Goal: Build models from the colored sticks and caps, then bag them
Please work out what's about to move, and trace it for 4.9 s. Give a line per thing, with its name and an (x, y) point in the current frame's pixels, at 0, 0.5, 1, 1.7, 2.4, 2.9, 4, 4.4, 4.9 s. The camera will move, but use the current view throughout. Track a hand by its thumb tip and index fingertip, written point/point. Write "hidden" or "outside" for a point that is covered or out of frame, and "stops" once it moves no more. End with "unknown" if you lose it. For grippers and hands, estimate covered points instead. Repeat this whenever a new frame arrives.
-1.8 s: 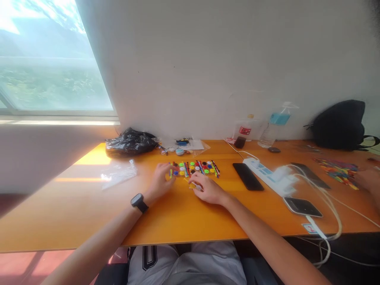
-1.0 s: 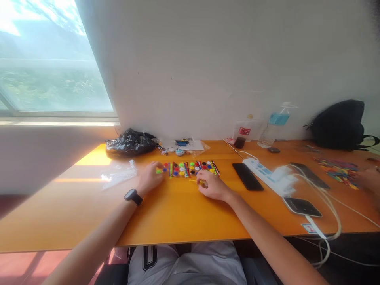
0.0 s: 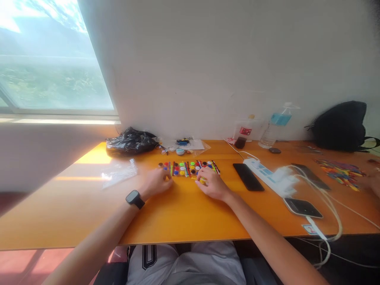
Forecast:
green stick: (170, 169) (170, 170) (171, 170) (187, 185) (190, 182) (184, 178) hidden hidden (185, 179)
left hand: (169, 180)/(171, 182) (169, 173)/(170, 175) (169, 171)/(171, 173) (185, 182)/(186, 182) (186, 184)/(187, 182) (190, 188)/(191, 187) (189, 186)/(191, 184) (189, 187)/(191, 184) (185, 185)/(187, 180)
right hand: (198, 181)/(200, 183) (197, 181)/(200, 184) (197, 180)/(200, 183) (187, 183)/(186, 185) (190, 180)/(193, 180) (189, 183)/(190, 183) stops

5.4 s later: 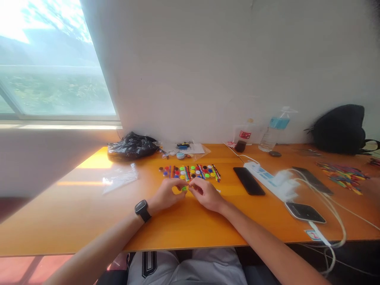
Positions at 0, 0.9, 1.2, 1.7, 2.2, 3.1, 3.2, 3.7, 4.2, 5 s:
green cap: (185, 188) (184, 181) (178, 174) (176, 170) (183, 183) (185, 191) stops
green stick: (184, 183) (184, 181) (174, 174) (174, 167) (185, 181) (188, 191) (186, 191) (192, 196) (189, 195) (189, 194)
yellow stick with cap: hidden hidden hidden (202, 186) (202, 186) (196, 189) (195, 189) (195, 189) (195, 188) (196, 193)
white stick with cap: (217, 190) (217, 190) (217, 190) (217, 190) (217, 190) hidden hidden hidden hidden (202, 193)
left hand: (185, 191)/(189, 186) (184, 182)/(183, 181) (177, 175)/(179, 173) (174, 173)/(175, 166) (186, 185)/(184, 184) (188, 193)/(190, 195) (188, 193)/(191, 191) (189, 194)/(191, 196) (188, 196)/(193, 192) (181, 195)/(190, 195)
right hand: (190, 188)/(190, 190) (203, 172)/(207, 198) (210, 165)/(207, 188) (216, 162)/(211, 179) (203, 171)/(208, 177) (198, 188)/(198, 190) (199, 189)/(197, 189) (200, 189)/(197, 188) (199, 188)/(198, 187) (199, 187)/(196, 180)

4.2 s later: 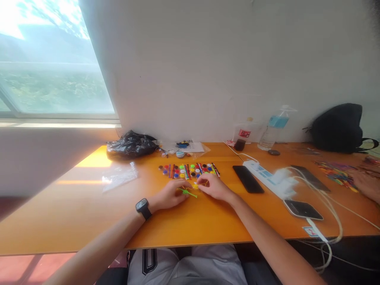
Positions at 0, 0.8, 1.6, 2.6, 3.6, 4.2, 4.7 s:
green cap: (186, 192) (185, 192) (192, 192) (194, 194) (196, 194) stops
green stick: (189, 193) (189, 193) (189, 193) (194, 194) (197, 196) (196, 192) (194, 194)
yellow stick with cap: (195, 186) (196, 191) (197, 190) (200, 194) (201, 193) (203, 190) hidden
white stick with cap: hidden (202, 191) (198, 188) stops
left hand: (188, 195)/(193, 190) (181, 194)/(190, 193) (193, 195)/(192, 189) (190, 193)/(191, 194) (170, 172)/(172, 171) (166, 174)/(171, 174) (169, 174)/(170, 174)
right hand: (199, 186)/(198, 186) (199, 186)/(196, 179) (193, 194)/(192, 189) (197, 188)/(197, 188) (195, 184)/(198, 186) (198, 196)/(196, 190) (195, 192)/(196, 187)

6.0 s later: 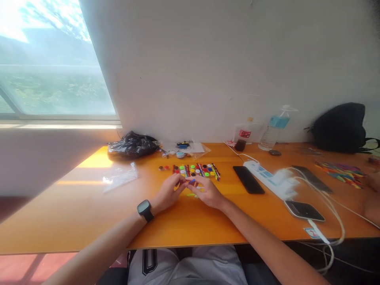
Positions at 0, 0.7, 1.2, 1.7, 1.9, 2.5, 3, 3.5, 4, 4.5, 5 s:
blue stick: (191, 182) (194, 174) (195, 172) (191, 169) (190, 177) (187, 183) (185, 185) (184, 186) (187, 179) (185, 181) (182, 189)
left hand: (187, 183)/(185, 186) (182, 181)/(185, 183) (188, 183)/(188, 179) (188, 183)/(186, 178) (189, 185)/(188, 178) (189, 185)/(188, 184) (185, 181)/(190, 180) (184, 178)/(185, 181) (185, 180)/(182, 178) (182, 180)/(183, 175) (187, 185)/(186, 185)
right hand: (188, 186)/(185, 183) (196, 175)/(196, 177) (198, 175)/(196, 170) (197, 177)/(196, 172) (194, 179)/(195, 179) (191, 183)/(191, 185) (193, 180)/(191, 182) (200, 175)/(199, 187) (198, 172)/(193, 184) (193, 179)/(196, 181) (194, 191)/(194, 189)

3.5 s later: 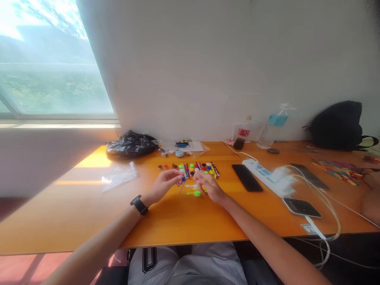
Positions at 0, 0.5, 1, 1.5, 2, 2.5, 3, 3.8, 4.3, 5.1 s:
blue cap: (183, 179) (185, 176) (181, 177) (182, 185) (186, 187) (191, 190) (191, 187) (192, 190) stops
blue stick: (183, 184) (186, 178) (184, 180) (182, 188) (185, 189) (190, 188) (193, 188) stops
yellow stick with cap: hidden hidden hidden hidden hidden (208, 202) (206, 197) (202, 190) (206, 192) (204, 185)
left hand: (183, 177)/(184, 179) (184, 178)/(181, 176) (181, 179)/(182, 174) (186, 184)/(185, 184) (187, 186)/(186, 186) (190, 195)/(193, 193) (191, 197)/(192, 195) (189, 192)/(194, 184) (192, 194)/(193, 189) (191, 190)/(192, 192)
right hand: (199, 174)/(198, 186) (197, 171)/(193, 183) (193, 178)/(196, 180) (193, 189)/(193, 188) (193, 191)/(197, 180) (193, 193)/(193, 186) (192, 194)/(190, 182) (198, 193)/(192, 189) (205, 198)/(202, 187) (201, 189)/(199, 186)

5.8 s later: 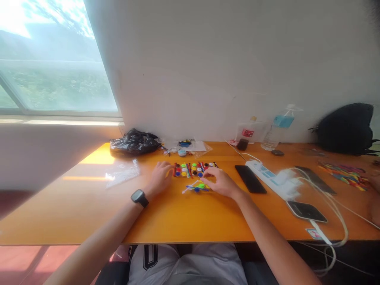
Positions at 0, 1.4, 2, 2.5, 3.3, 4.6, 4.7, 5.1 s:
black stick: (175, 170) (175, 170) (173, 168) (175, 161) (200, 169) (194, 174) (192, 176) (191, 181)
black cap: (163, 165) (163, 165) (163, 165) (163, 165) (162, 164) (184, 179) stops
left hand: (173, 170)/(177, 169) (168, 174)/(167, 178) (167, 174)/(166, 178) (172, 169)/(171, 172) (163, 167)/(166, 163) (189, 185)/(188, 179) stops
right hand: (202, 179)/(204, 180) (202, 176)/(205, 179) (200, 180)/(202, 181) (200, 178)/(198, 177) (203, 169)/(201, 171) (198, 175)/(194, 173) (197, 178)/(193, 174) (194, 182)/(193, 183)

